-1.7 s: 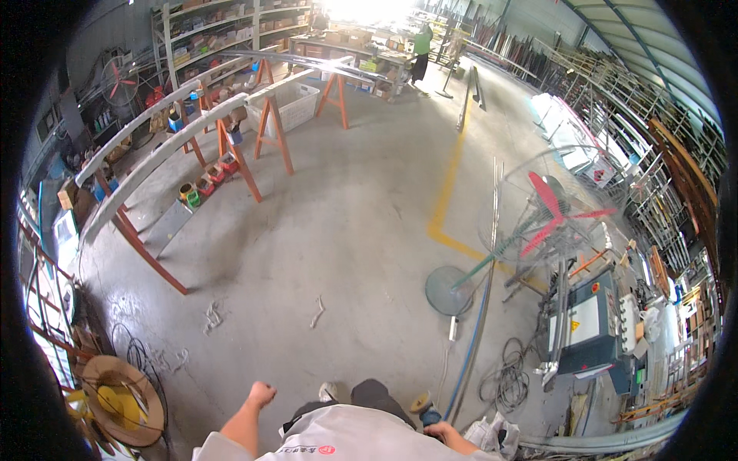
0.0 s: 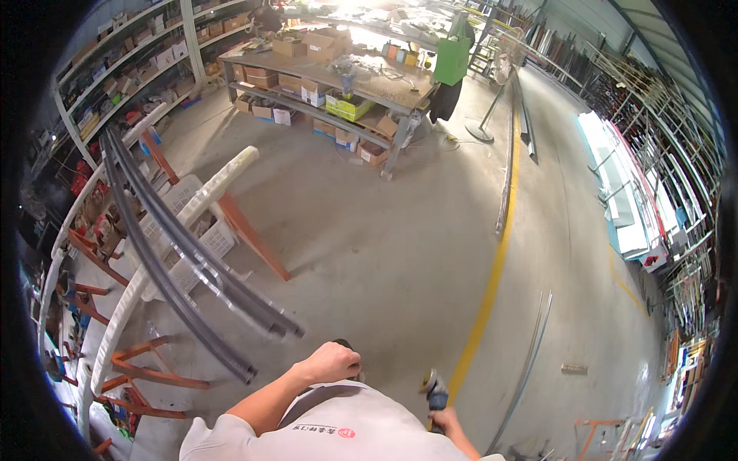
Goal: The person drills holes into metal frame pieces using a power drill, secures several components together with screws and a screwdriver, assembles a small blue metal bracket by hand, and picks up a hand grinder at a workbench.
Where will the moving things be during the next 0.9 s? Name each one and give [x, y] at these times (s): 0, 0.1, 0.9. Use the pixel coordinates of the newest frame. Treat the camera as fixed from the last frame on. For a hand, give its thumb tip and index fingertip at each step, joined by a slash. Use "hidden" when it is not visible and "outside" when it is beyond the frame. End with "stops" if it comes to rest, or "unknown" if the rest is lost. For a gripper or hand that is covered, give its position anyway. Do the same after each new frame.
blue cordless angle grinder: [437, 399] [446, 377] [440, 121]
left hand: [358, 369]/[348, 367] [367, 344]/[357, 342] [362, 122]/[358, 125]
right hand: [429, 421]/[434, 420] [439, 392]/[444, 390] [441, 121]/[437, 124]

